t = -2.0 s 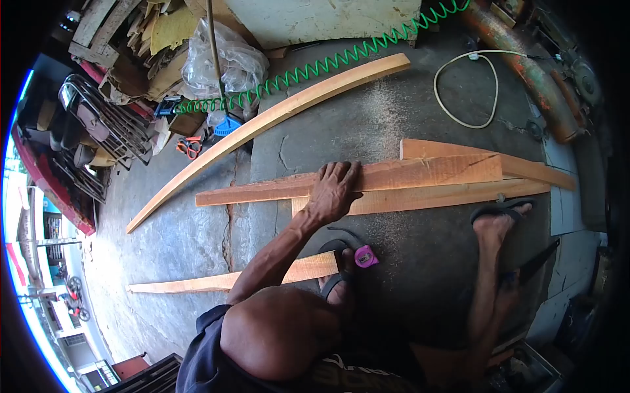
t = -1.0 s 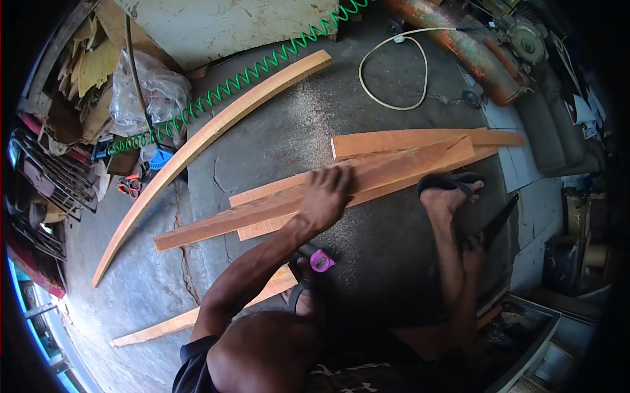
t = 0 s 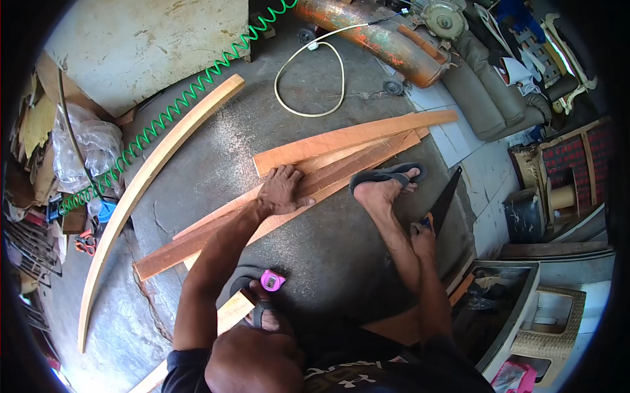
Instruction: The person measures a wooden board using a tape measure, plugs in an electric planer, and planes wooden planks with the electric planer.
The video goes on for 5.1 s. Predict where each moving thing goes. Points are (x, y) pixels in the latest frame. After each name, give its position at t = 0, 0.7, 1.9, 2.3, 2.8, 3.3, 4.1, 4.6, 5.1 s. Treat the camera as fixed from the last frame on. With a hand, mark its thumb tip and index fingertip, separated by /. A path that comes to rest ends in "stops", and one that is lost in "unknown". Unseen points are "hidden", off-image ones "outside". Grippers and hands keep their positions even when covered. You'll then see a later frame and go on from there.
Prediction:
short wide reddish wooden plank: (359, 135) (311, 158) (276, 185) (296, 177) (299, 179) stops
long pale wooden plank: (139, 184) (139, 184) (139, 184) (139, 184) (139, 184) (139, 184) (141, 249) (177, 267) (241, 237)
tapered pale wooden plank: (160, 373) (160, 373) (160, 373) (160, 373) (160, 373) (153, 363) (133, 363) (120, 357) (120, 357)
left hand: (315, 203)/(302, 172) (205, 217)/(199, 198) (157, 260)/(157, 258) (175, 251)/(173, 252) (185, 244)/(176, 251) (196, 332)/(182, 349) (143, 344)/(144, 354) (160, 291)/(140, 266) (189, 284)/(169, 254)
right hand: (412, 227)/(412, 223) (412, 227)/(413, 222) (263, 202)/(257, 172) (297, 208)/(273, 167) (300, 218)/(260, 177) (225, 155)/(198, 145) (217, 165)/(211, 157) (290, 180)/(301, 175) (327, 129)/(338, 134)

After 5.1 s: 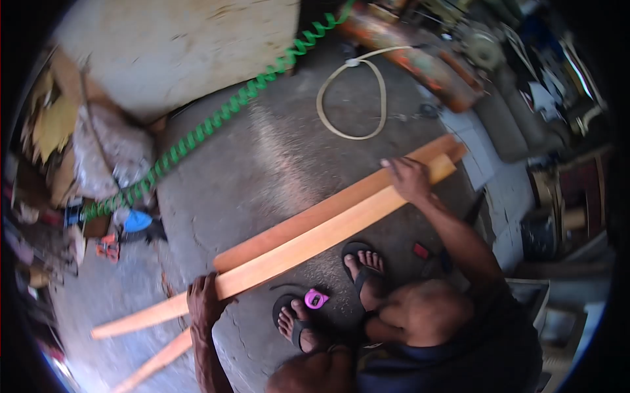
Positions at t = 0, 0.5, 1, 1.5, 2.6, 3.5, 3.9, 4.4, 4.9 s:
long pale wooden plank: (285, 256) (292, 245) (359, 224) (354, 228) (188, 330) (188, 330) (188, 330) (188, 330) (305, 247)
left hand: (235, 302)/(215, 274) (208, 310)/(191, 291) (315, 261)/(301, 220) (301, 260)/(296, 233) (303, 296)/(289, 293) (322, 308)/(294, 301) (326, 315)/(306, 307) (313, 298)/(301, 283) (292, 249)/(276, 232)
right hand: (384, 163)/(392, 167) (382, 171)/(388, 176) (432, 144)/(444, 142) (416, 153)/(424, 147) (326, 283)/(323, 277) outside outside (375, 312)/(345, 292) (340, 197)/(342, 185)

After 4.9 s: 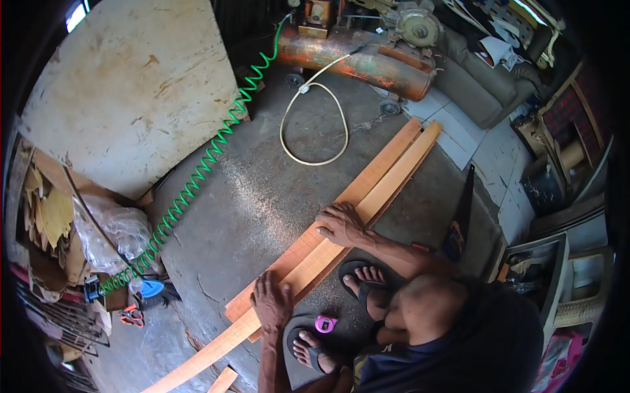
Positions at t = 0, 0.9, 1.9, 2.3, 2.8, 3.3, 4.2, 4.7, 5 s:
long pale wooden plank: (295, 280) (295, 284) (285, 298) stops
blue nail gun with green coiled hose: (93, 289) (93, 289) (93, 289) (93, 289) (93, 289) (93, 289) (103, 278) (308, 96) (312, 95)
left hand: (286, 285)/(268, 273) (274, 285)/(258, 277) (275, 284)/(261, 283) (275, 284)/(261, 282) (175, 298)/(176, 303) (176, 289)/(173, 292) (174, 293)/(180, 295) (187, 304)/(180, 303) (202, 327)/(193, 325)
right hand: (318, 225)/(317, 214) (323, 212)/(339, 211) (325, 210)/(335, 209) (324, 209)/(334, 209) (288, 222)/(288, 217) (113, 300)/(104, 301) (43, 259)/(40, 225) (265, 47)/(277, 29) (324, 78)/(335, 73)

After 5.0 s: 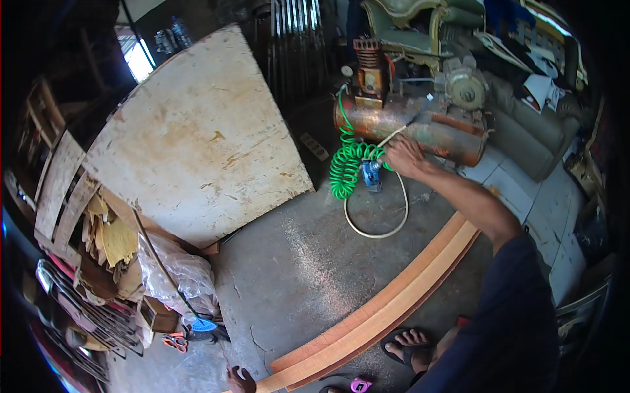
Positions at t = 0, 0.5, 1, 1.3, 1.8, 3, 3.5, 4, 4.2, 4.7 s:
long pale wooden plank: (330, 354) (330, 354) (339, 352) (342, 355) (339, 357) (345, 361) (349, 345) (353, 329) (351, 360) (352, 357)
blue nail gun with green coiled hose: (371, 174) (393, 193) stops
left hand: (244, 369)/(236, 365) (274, 361)/(273, 362) stops
right hand: (381, 159)/(391, 153) (431, 192)/(434, 183) (408, 193)/(406, 186) (407, 279)/(406, 271) (393, 235)/(394, 232) (418, 219)/(404, 176) unknown

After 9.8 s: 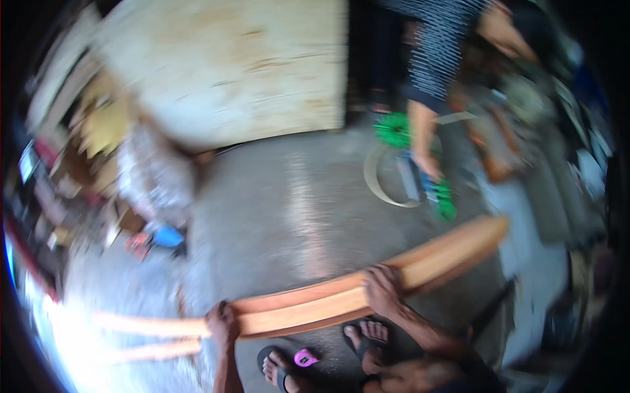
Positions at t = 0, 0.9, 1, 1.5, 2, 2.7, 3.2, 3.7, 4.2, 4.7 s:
long pale wooden plank: (300, 314) (219, 329) stops
pink and blue tape measure: (305, 358) (298, 368) (302, 368) (316, 380) (277, 349) (366, 286) (362, 284) (385, 306) (325, 306) (269, 352)
rounded rectangular wooden board: hidden hidden hidden hidden (136, 389) (279, 310) (273, 314) (265, 318) (272, 316) (272, 316)
right hand: (363, 288)/(363, 277) (305, 369)/(288, 366) (306, 370)/(290, 366) (319, 382)/(306, 376) (282, 337)/(243, 333) (367, 280)/(354, 274) (359, 282)/(350, 268) (370, 297)/(368, 284) (323, 298)/(321, 285) (272, 354)/(274, 335)

